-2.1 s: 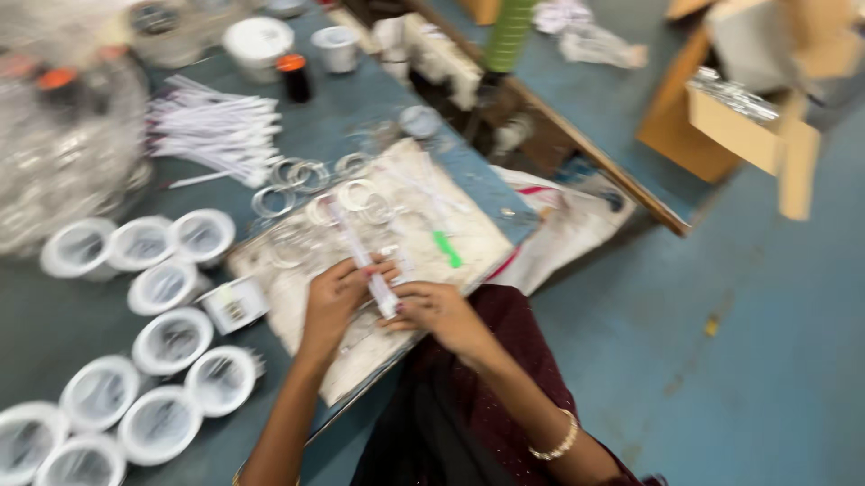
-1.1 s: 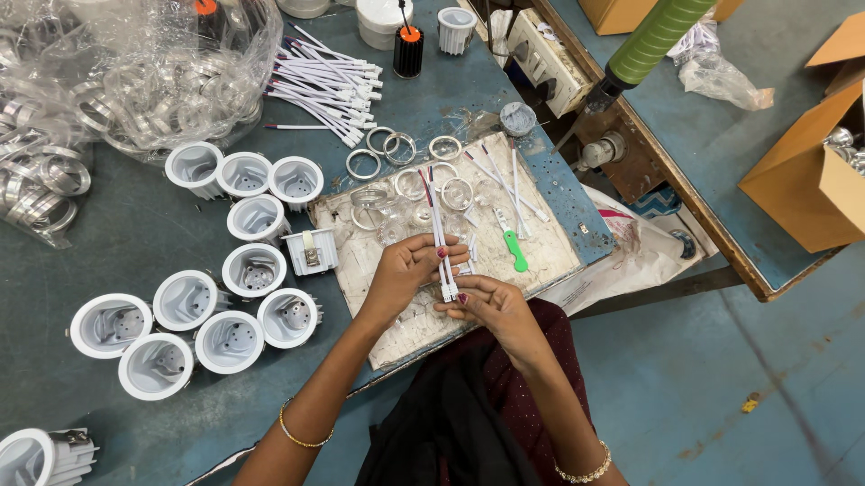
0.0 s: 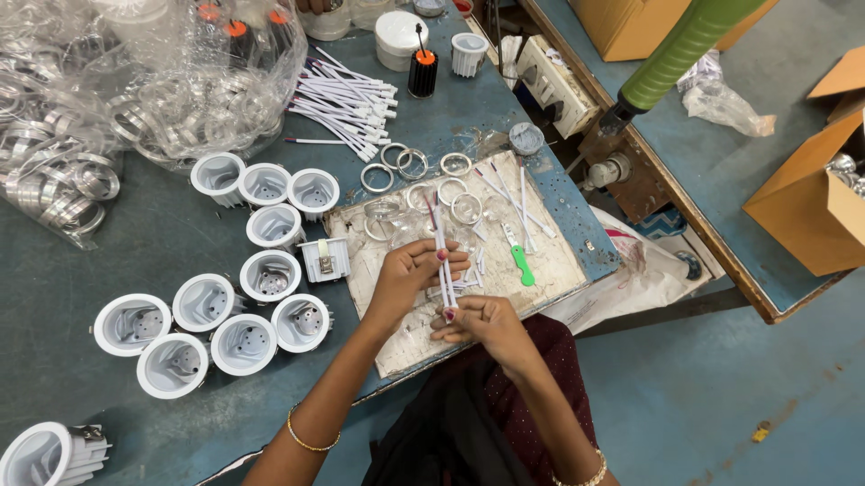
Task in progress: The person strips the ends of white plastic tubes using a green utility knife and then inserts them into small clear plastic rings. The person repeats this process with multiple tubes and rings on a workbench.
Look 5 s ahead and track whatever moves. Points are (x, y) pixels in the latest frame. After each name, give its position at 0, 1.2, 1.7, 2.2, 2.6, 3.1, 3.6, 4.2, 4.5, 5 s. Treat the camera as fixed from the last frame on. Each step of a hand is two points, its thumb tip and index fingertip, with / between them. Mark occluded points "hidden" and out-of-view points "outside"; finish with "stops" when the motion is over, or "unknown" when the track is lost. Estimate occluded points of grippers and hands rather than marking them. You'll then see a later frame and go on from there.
white cable with connector: (439, 257) (430, 266) (431, 266) (430, 267) (424, 270) (422, 269) (411, 256) (422, 259) stops
white cable with connector: (445, 254) (435, 264) (437, 263) (435, 264) (431, 266) (431, 265) (504, 233) hidden hidden hidden
left hand: (441, 252)/(454, 245) (426, 245)/(442, 249) (428, 245)/(446, 246) (429, 246)/(443, 250) (419, 244)/(438, 254) (415, 241)/(442, 251) (404, 232)/(422, 222) (413, 234)/(432, 225) (415, 231)/(435, 222) (410, 228)/(428, 218)
right hand: (453, 308)/(439, 311) (444, 317)/(432, 321) (443, 318)/(431, 323) (444, 318)/(431, 323) (440, 319)/(429, 324) (442, 318)/(429, 323) (514, 271)/(506, 265) (462, 148)/(468, 141) (371, 106)/(384, 99) (412, 107)/(416, 115)

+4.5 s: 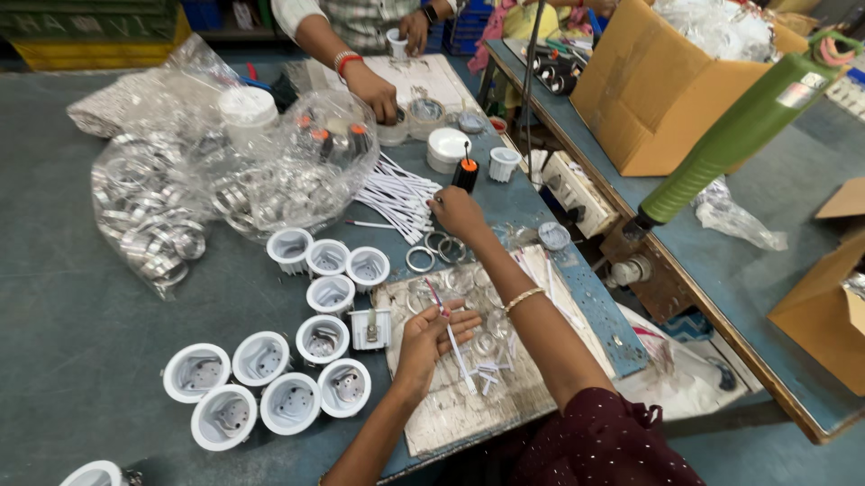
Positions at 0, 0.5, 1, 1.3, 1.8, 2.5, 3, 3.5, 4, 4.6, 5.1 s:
white cable with connector: (451, 337) (449, 331) (453, 334) (451, 335) (457, 334) (460, 337) (463, 340) (485, 335) (491, 340) stops
white cable with connector: hidden (441, 190) (472, 321) (457, 324) (464, 329) (467, 333) (472, 336) (490, 335) (496, 339) stops
left hand: (445, 309)/(463, 302) (440, 306)/(457, 298) (447, 310)/(461, 302) (447, 308)/(460, 298) (457, 312)/(469, 301) (462, 315)/(475, 306) (468, 318)/(481, 315) (492, 343)/(502, 330) (498, 350)/(511, 347) (494, 346)/(506, 333) (495, 348)/(508, 338)
right hand: (416, 196)/(427, 191) (452, 200)/(454, 206) (492, 373)/(488, 373) (486, 382)/(475, 375) (482, 390)/(472, 383) (482, 395)/(470, 389) (478, 398)/(465, 393) (479, 394)/(470, 394) (478, 397)/(468, 398) stops

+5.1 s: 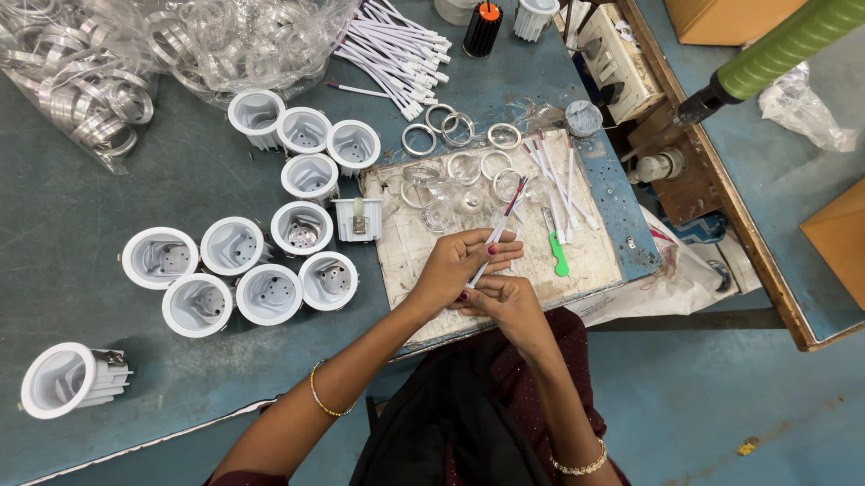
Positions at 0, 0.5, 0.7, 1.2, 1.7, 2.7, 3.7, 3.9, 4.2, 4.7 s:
white cable with connector: (495, 235) (490, 236) (487, 236) (468, 237) (465, 237) (461, 238) (451, 239) (451, 238) (454, 237) (438, 217)
white cable with connector: (499, 235) (496, 236) (492, 236) (476, 238) (474, 237) (469, 237) (461, 238) (461, 237) (466, 237) (549, 187)
left hand: (494, 245)/(509, 235) (490, 243)/(506, 236) (489, 239)/(507, 234) (473, 224)/(493, 221) (472, 224)/(491, 218) (469, 221)/(486, 224) (450, 218)/(473, 233) (448, 214)/(475, 228) (454, 211)/(481, 219) (426, 189)/(448, 183)
right hand: (467, 290)/(457, 291) (464, 293)/(454, 290) (463, 292)/(452, 291) (458, 294)/(449, 291) (458, 293)/(448, 292) (457, 292)/(448, 292) (458, 293)/(449, 292) (458, 292)/(449, 290) (458, 291)/(447, 288) (554, 233)/(550, 229)

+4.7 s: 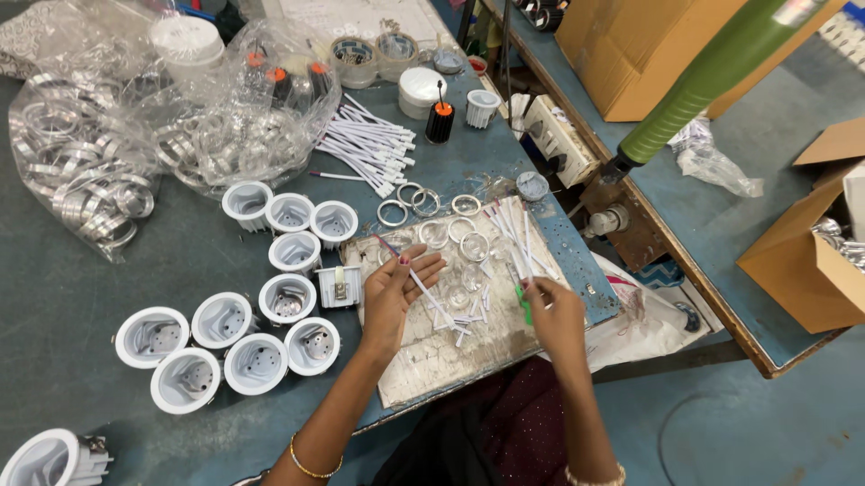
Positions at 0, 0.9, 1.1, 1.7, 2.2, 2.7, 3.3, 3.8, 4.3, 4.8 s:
white cable with connector: (418, 281) (418, 285) (422, 289) (432, 293) stops
white cable with connector: hidden hidden (412, 160) (440, 284) (442, 289) (444, 289) (445, 288) (439, 293) stops
left hand: (404, 256)/(424, 249) (402, 258)/(425, 252) (402, 260)/(425, 254) (422, 267)/(441, 262) (430, 269)/(450, 266) (434, 271)/(455, 270) (441, 281)/(456, 269) (433, 278)/(450, 274) stops
right hand: (528, 288)/(525, 285) (400, 155)/(397, 150) (428, 159)/(428, 152) (470, 337)/(465, 324) (458, 343)/(452, 331) (460, 348)/(451, 339) stops

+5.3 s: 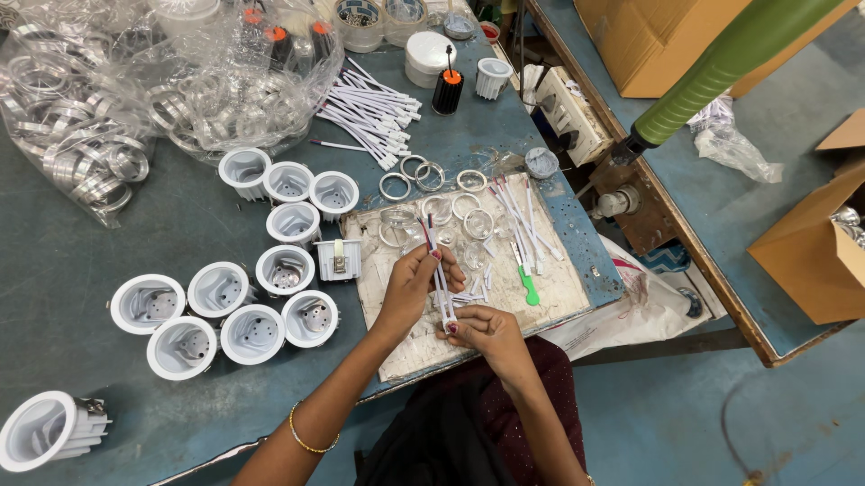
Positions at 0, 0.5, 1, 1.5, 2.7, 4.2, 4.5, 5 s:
white cable with connector: (437, 274) (434, 276) (431, 277) (430, 278) (434, 278) (429, 278) (409, 266) (411, 268)
white cable with connector: (442, 273) (440, 273) (436, 276) (435, 276) (441, 273) (437, 271) (509, 252) (516, 222)
left hand: (435, 252)/(453, 262) (434, 253)/(451, 266) (427, 254)/(447, 266) (422, 253)/(450, 263) (436, 254)/(452, 256) (426, 249)/(453, 250) (398, 238)/(424, 230) (401, 240)/(429, 235)
right hand: (456, 324)/(448, 315) (455, 325)/(447, 317) (453, 327)/(447, 318) (451, 327)/(447, 318) (453, 325)/(445, 317) (452, 324)/(445, 317) (505, 296)/(502, 282) (522, 237)/(529, 231)

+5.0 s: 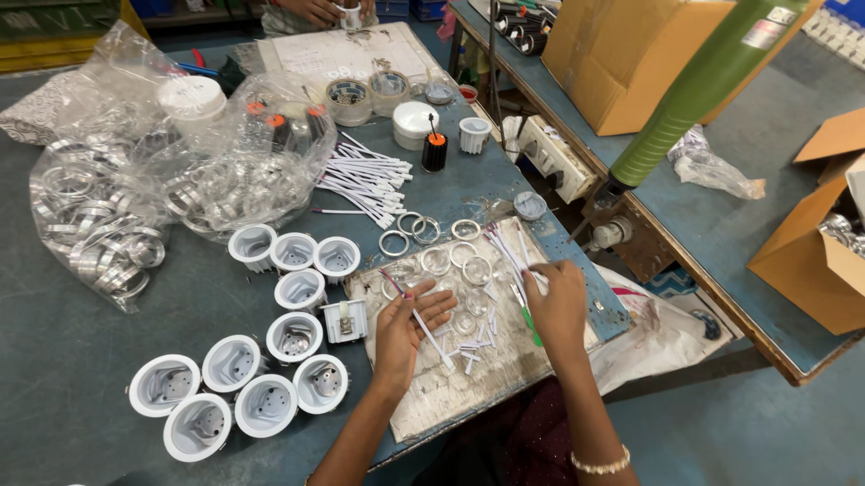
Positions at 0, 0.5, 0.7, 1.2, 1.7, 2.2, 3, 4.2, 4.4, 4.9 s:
white cable with connector: (419, 319) (430, 326) (429, 326) (430, 326) (427, 327) (428, 327) stops
white cable with connector: hidden hidden hidden (440, 306) (430, 315) (433, 320) (443, 325) stops
left hand: (406, 292)/(433, 284) (418, 296)/(444, 290) (416, 297)/(442, 290) (416, 297)/(440, 287) (416, 295)/(444, 289) (421, 297)/(445, 300) (431, 300)/(456, 308) (436, 306)/(453, 303) (436, 306)/(452, 308) (430, 310)/(446, 318)
right hand: (524, 276)/(530, 270) (376, 194)/(380, 184) (385, 195)/(391, 189) (472, 354)/(469, 351) (463, 372)/(456, 361) (463, 377)/(455, 366) (455, 382)/(444, 379) stops

